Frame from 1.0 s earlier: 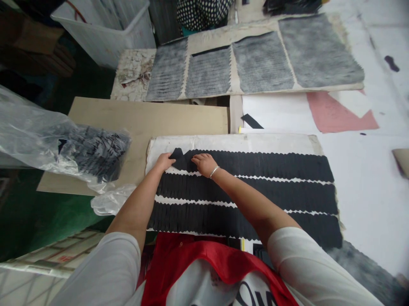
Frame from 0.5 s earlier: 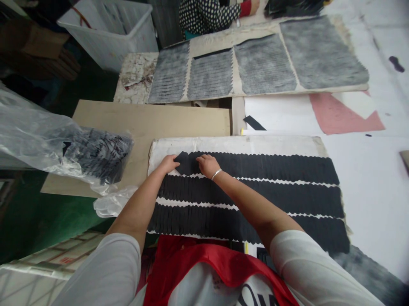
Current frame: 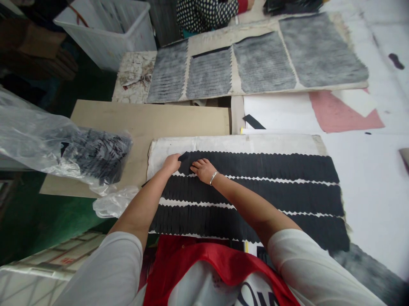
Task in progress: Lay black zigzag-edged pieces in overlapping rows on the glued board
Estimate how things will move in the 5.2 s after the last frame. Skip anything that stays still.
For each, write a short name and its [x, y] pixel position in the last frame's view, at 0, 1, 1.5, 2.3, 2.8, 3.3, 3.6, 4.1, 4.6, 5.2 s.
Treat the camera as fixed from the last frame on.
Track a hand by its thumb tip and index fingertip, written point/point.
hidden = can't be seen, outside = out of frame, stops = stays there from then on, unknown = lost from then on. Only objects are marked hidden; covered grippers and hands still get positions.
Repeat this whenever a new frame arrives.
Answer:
small bunch of black fabric strips: [183, 158] [182, 157] [178, 156] [178, 157] [178, 157] [175, 156] [175, 157] [174, 157] [172, 157] [170, 156]
left hand: [180, 162]/[182, 159] [180, 162]/[180, 159] [176, 161]/[175, 158] [175, 161]/[175, 160] [175, 160]/[174, 160] [172, 160]/[172, 160] [171, 160]/[172, 160] [170, 160]/[170, 160] [170, 160]/[170, 159] [167, 160]/[166, 160]
right hand: [194, 172]/[191, 169] [194, 171]/[189, 168] [193, 171]/[189, 169] [191, 170]/[187, 167] [189, 170]/[187, 168] [188, 170]/[187, 168] [188, 170]/[183, 166] [187, 170]/[183, 167] [184, 169]/[180, 166] [183, 169]/[181, 167]

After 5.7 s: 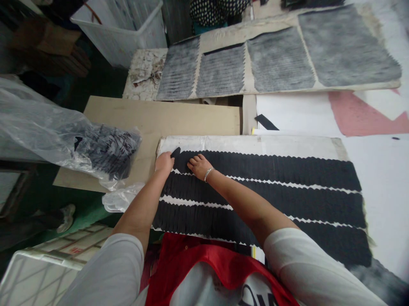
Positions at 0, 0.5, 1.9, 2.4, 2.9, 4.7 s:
right hand: [191, 168]/[189, 166] [192, 168]/[189, 166] outside unknown

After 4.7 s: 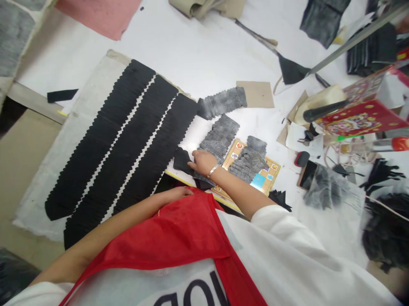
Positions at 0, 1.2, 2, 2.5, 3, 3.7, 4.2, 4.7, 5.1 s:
stack of black fabric pieces: [183, 160] [183, 160] [179, 159] [183, 163] [183, 165] [129, 186] [121, 204] [122, 200] [118, 203]
right hand: [189, 166]/[193, 158] [204, 191]/[205, 192] [182, 163]/[188, 156] [182, 163]/[188, 165] [183, 165]/[188, 165] [129, 188]/[129, 170] [131, 206]/[134, 201] [117, 187]/[122, 197] [122, 202]/[129, 205]

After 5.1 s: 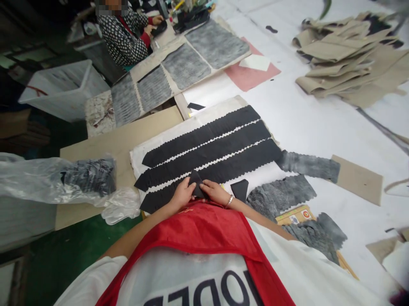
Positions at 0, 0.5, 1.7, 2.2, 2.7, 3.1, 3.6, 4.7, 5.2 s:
stack of black fabric pieces: [196, 183] [175, 183] [138, 170] [143, 162] [147, 160] [144, 160] [146, 160] [143, 160] [142, 160]
left hand: [198, 183]/[197, 181] [176, 182]/[175, 179] [135, 168]/[139, 168] [140, 164]/[141, 163] [142, 162]/[143, 161] [141, 162]/[142, 161] [140, 162]/[141, 161] [136, 162]/[137, 160] [135, 162]/[136, 160]
right hand: [199, 184]/[199, 189] [177, 179]/[179, 182] [137, 169]/[143, 167] [146, 162]/[147, 162] unknown

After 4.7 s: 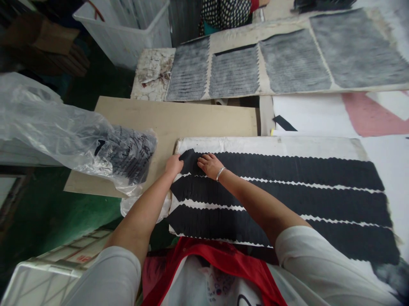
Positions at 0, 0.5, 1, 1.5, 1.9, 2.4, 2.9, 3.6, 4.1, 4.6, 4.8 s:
right hand: [201, 166]/[198, 165] [200, 166]/[197, 163] [200, 167]/[194, 163] [199, 167]/[194, 164] [199, 167]/[194, 164] [195, 167]/[191, 163] stops

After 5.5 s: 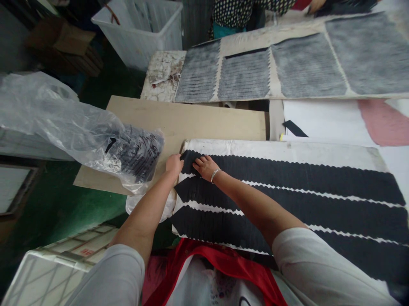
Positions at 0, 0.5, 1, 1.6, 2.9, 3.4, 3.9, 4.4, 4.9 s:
stack of black fabric pieces: [188, 161] [185, 159] [183, 151] [286, 164] [375, 157] stops
right hand: [198, 169]/[194, 166] [197, 168]/[194, 166] [198, 160]/[197, 157] [299, 165]/[290, 164] [391, 160]/[385, 164] [394, 162]/[389, 163] [391, 163]/[388, 165] [391, 162]/[387, 162] [394, 163]/[390, 164]

